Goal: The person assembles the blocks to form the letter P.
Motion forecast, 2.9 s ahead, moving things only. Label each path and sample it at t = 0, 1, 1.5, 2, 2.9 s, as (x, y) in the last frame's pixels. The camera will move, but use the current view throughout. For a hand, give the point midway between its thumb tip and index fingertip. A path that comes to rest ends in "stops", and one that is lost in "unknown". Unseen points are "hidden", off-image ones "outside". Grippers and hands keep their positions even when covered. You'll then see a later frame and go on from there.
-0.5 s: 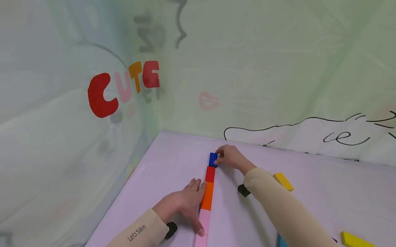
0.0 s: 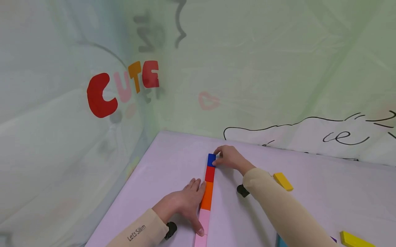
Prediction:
right hand: (223, 159) (223, 160) (223, 160) (223, 161) (239, 160)

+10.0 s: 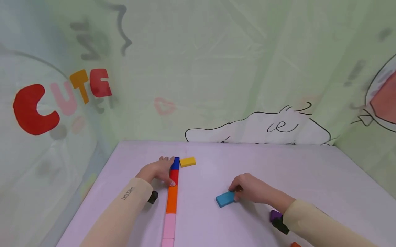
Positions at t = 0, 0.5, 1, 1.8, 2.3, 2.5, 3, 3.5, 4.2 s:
teal block: (226, 198) (216, 180) (210, 168) (206, 163) stops
right hand: (241, 196) (230, 179) (225, 168) (221, 163) (220, 162) (219, 162) (219, 162) (219, 162) (223, 165)

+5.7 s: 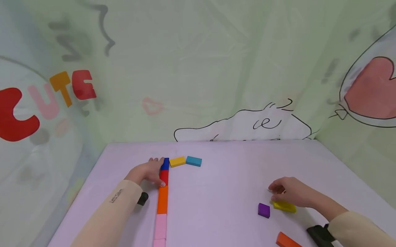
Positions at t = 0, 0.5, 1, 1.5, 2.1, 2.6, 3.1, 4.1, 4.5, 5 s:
lemon yellow block: (285, 206) (284, 204) (282, 203) (278, 202) (275, 205) (268, 193) (239, 178) (209, 168) stops

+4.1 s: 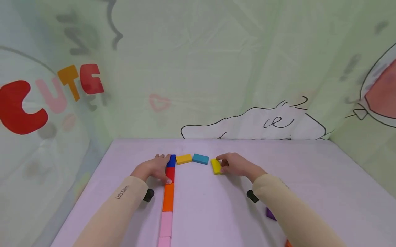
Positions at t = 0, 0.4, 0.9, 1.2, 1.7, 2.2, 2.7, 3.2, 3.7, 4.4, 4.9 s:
right hand: (227, 165) (225, 164) (225, 164) (225, 164) (225, 164) (225, 164) (224, 164) (224, 164) (224, 164) (233, 169) (265, 190)

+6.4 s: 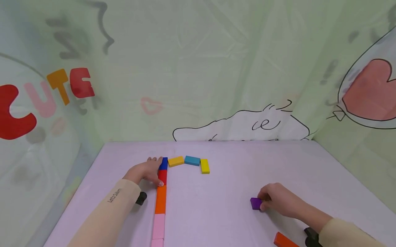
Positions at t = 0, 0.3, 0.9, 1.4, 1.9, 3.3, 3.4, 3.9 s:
small purple block: (256, 203) (246, 194) (221, 184) (205, 183) (193, 181) (173, 183) stops
right hand: (267, 204) (257, 195) (232, 185) (216, 184) (204, 183) (183, 184) stops

